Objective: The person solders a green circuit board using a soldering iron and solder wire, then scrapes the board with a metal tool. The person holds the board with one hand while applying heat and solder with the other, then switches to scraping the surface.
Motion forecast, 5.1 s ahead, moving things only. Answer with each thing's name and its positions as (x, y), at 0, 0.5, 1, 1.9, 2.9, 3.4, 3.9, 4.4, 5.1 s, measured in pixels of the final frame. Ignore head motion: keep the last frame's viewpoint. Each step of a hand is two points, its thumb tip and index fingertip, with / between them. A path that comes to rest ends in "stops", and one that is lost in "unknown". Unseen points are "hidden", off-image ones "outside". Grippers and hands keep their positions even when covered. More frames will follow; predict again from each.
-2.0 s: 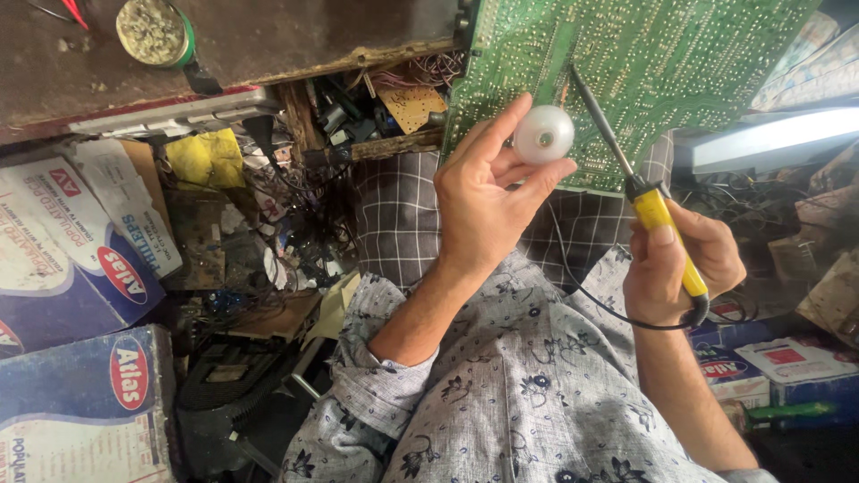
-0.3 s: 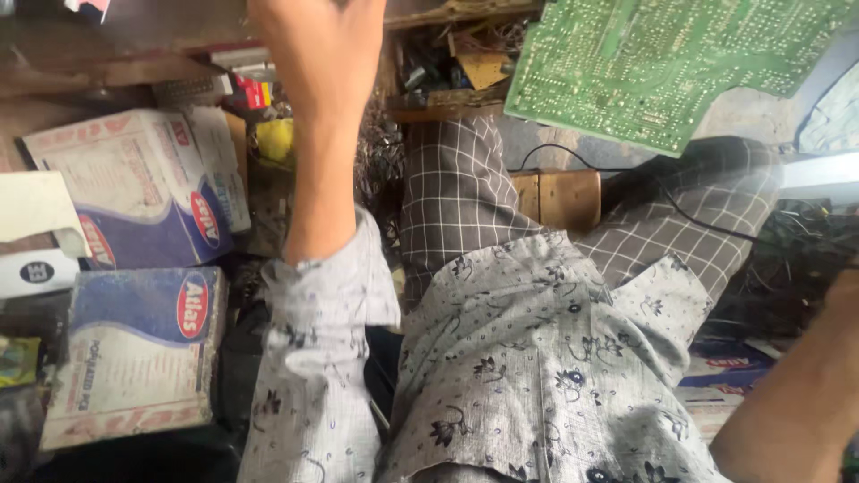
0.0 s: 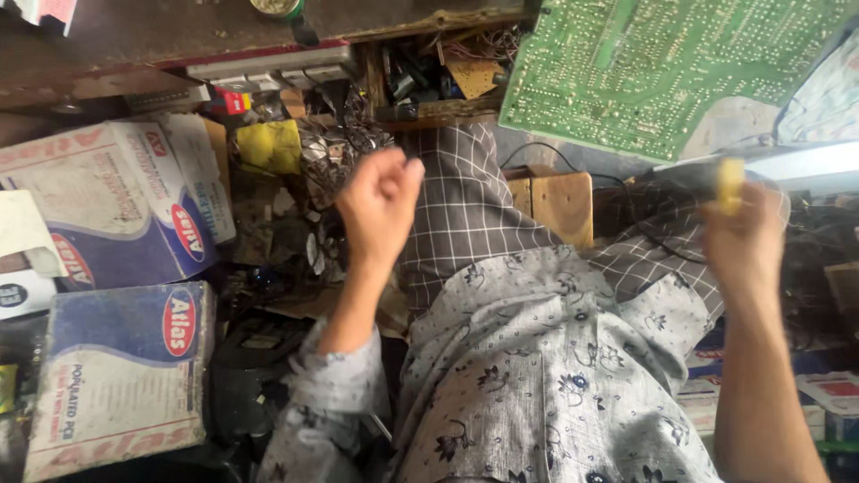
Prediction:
green circuit board: (658, 54) (658, 54) (658, 54) (739, 4) (693, 39) (681, 22) (692, 28) (701, 28) (699, 31)
wooden drawer of wires and parts: (443, 81) (443, 81) (443, 81) (518, 81) (540, 119) stops
left hand: (415, 165)/(402, 155) (476, 229)/(461, 229) (445, 196)/(429, 204) (487, 111)/(479, 77) (635, 139)/(633, 144) (593, 111)/(599, 108) (619, 73)/(627, 81) (612, 107)/(610, 97) (634, 66)/(639, 48)
right hand: (707, 185)/(726, 163) (548, 99)/(553, 83) (509, 98)/(515, 83) (831, 79)/(779, 121) (842, 103)/(780, 159) (836, 89)/(775, 146) (842, 72)/(785, 138) (813, 117)/(787, 164) (846, 101)/(795, 162)

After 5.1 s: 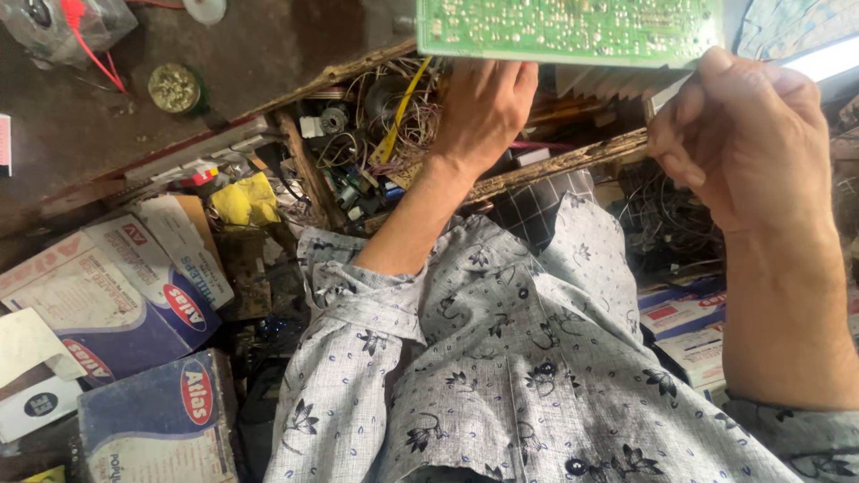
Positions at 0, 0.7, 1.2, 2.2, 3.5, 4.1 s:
green circuit board: (569, 24) (577, 13) (564, 34) (557, 46) outside (578, 1)
metal tweezers: hidden hidden hidden hidden outside (786, 84)
wooden drawer of wires and parts: (463, 137) (463, 137) (457, 160) (379, 126) stops
left hand: (539, 58)/(538, 40) (494, 198)/(491, 187) (460, 243)/(458, 236) (561, 221)/(576, 186) (532, 147)/(456, 81) (509, 165)/(463, 76)
right hand: (719, 60)/(690, 127) (671, 95)/(665, 148) (624, 159)/(603, 188) (644, 210)/(597, 176) (759, 9)/(731, 11) (758, 88)/(790, 83)

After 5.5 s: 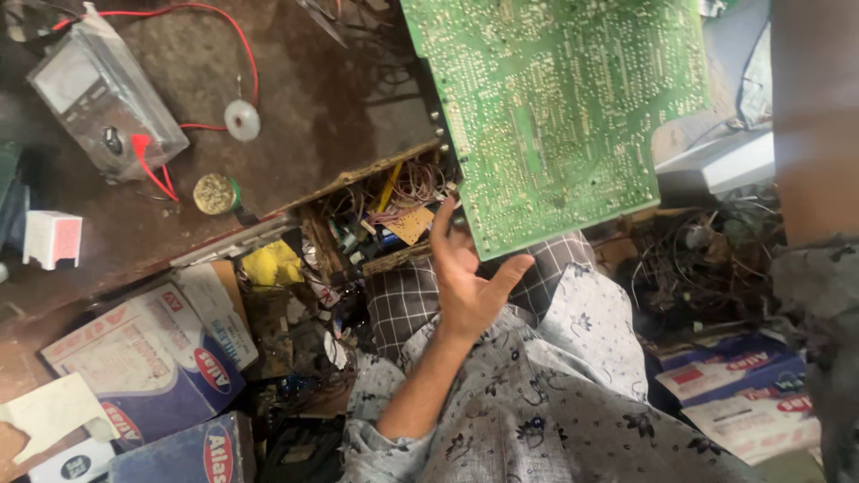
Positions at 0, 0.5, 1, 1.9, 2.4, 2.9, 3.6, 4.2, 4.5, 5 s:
green circuit board: (557, 87) (558, 78) (511, 149) (475, 182) (489, 192) (486, 192) (482, 203) (503, 221) stops
metal tweezers: hidden hidden hidden (606, 240) (492, 251) (488, 273) (468, 288) (524, 272) (545, 259) (521, 273)
left hand: (520, 260)/(461, 202) (500, 253)/(483, 217) (291, 230)/(307, 195) (259, 195)/(309, 168) (277, 227)/(310, 181) (271, 230)/(316, 187) (274, 237)/(323, 198) (297, 256)/(339, 200) (300, 258)/(322, 188) (295, 260)/(336, 209)

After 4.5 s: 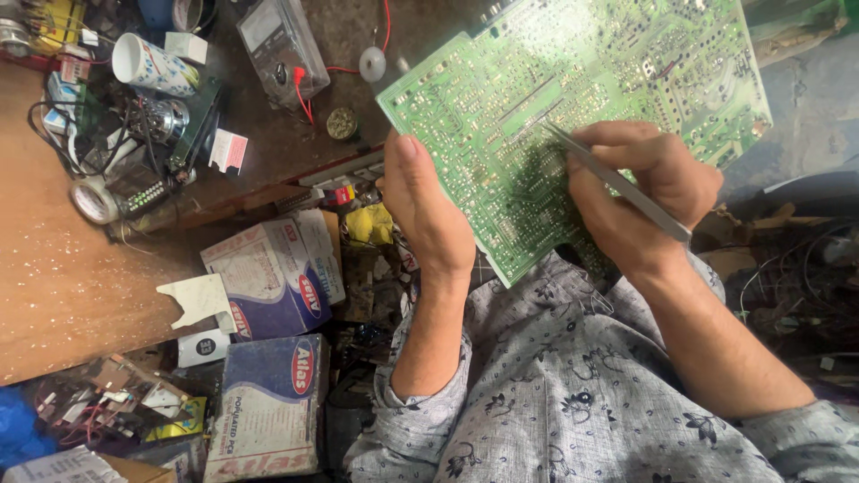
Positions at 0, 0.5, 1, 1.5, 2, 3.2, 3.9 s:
green circuit board: (580, 114) (578, 121) (571, 123) (571, 126) (570, 128) (567, 127) (563, 129)
metal tweezers: (617, 182) (591, 194) (576, 208) (573, 211) (589, 198) (568, 211) (566, 211)
left hand: (402, 139)/(427, 98) (397, 146)/(434, 121) (386, 155)/(417, 123) (391, 162)/(425, 138) (390, 163)/(431, 154) (389, 164)/(426, 139) (386, 164)/(427, 152)
right hand: (577, 151)/(603, 157) (554, 171)/(576, 168) (533, 172)/(549, 179) (541, 170)/(555, 184) (547, 164)/(565, 168) (535, 169)/(554, 186) (534, 173)/(550, 185)

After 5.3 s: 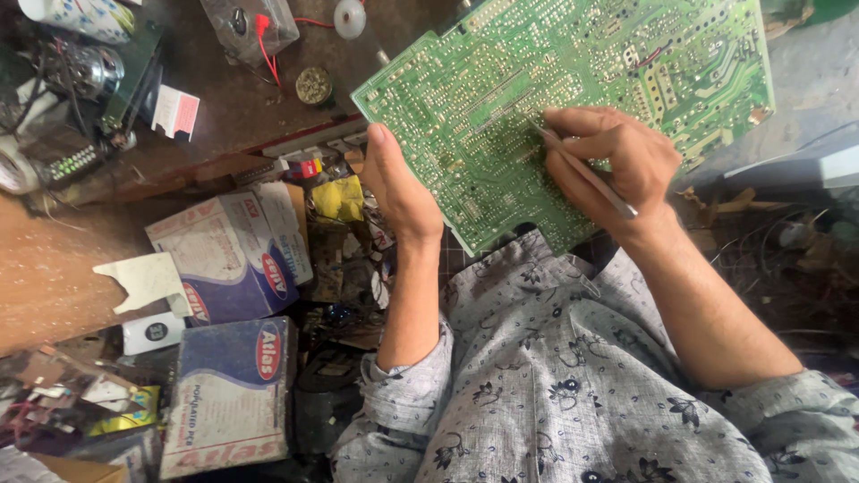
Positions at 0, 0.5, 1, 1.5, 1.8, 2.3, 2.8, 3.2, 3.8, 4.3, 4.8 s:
green circuit board: (570, 101) (575, 84) (581, 75) (560, 86) (569, 86) (566, 87) (561, 85) (561, 87) (565, 85) stops
metal tweezers: (585, 169) (585, 154) (608, 149) (627, 162) (588, 135) (576, 127) (570, 134) (567, 136) (569, 139) (567, 142) (554, 134)
left hand: (371, 130)/(404, 94) (370, 104)/(406, 70) (395, 145)/(435, 161) (433, 164)/(451, 156) (393, 144)/(446, 124) (394, 147)/(442, 105) (394, 140)/(447, 101) (396, 141)/(450, 104) (398, 139)/(455, 104) (402, 138)/(461, 107) (402, 140)/(463, 109)
right hand: (545, 132)/(571, 140) (552, 121)/(572, 130) (575, 111)/(594, 123) (590, 115)/(613, 126) (560, 103)/(580, 114) (554, 92)/(566, 109) (552, 99)/(566, 117) (547, 101)/(562, 116) (542, 100)/(558, 116) (542, 104)/(557, 121) (533, 102)/(549, 118)

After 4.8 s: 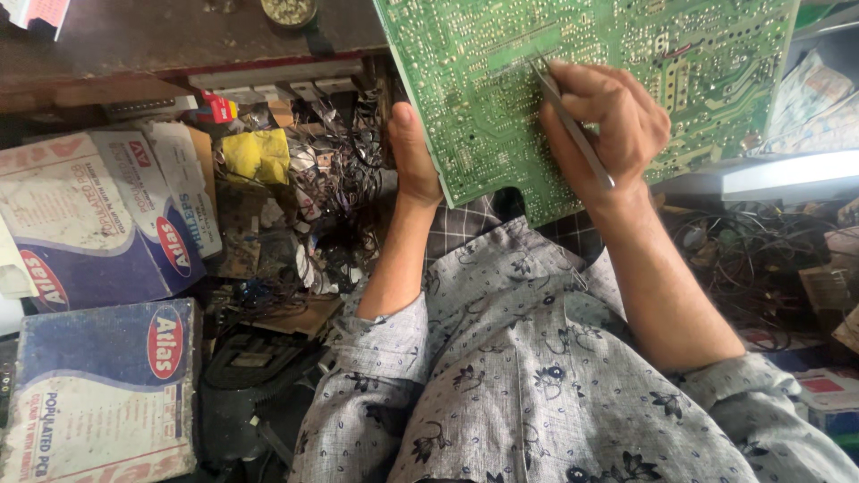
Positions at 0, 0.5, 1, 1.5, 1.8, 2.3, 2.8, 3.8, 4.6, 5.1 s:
metal tweezers: (570, 123) (571, 140) (568, 139) (567, 137) (568, 139) (572, 138) (565, 136) (562, 138) (563, 147) (560, 145)
left hand: (394, 102)/(457, 77) (398, 104)/(460, 79) (398, 105)/(459, 79) (400, 103)/(463, 84) (399, 104)/(462, 83) (400, 104)/(460, 85) (403, 110)/(465, 97) stops
right hand: (552, 85)/(570, 106) (547, 93)/(569, 116) (542, 96)/(567, 117) (543, 94)/(560, 113) (541, 96)/(562, 115) (547, 92)/(573, 115) (541, 88)/(560, 109) (538, 93)/(557, 117) (543, 91)/(558, 115) (533, 94)/(555, 119)

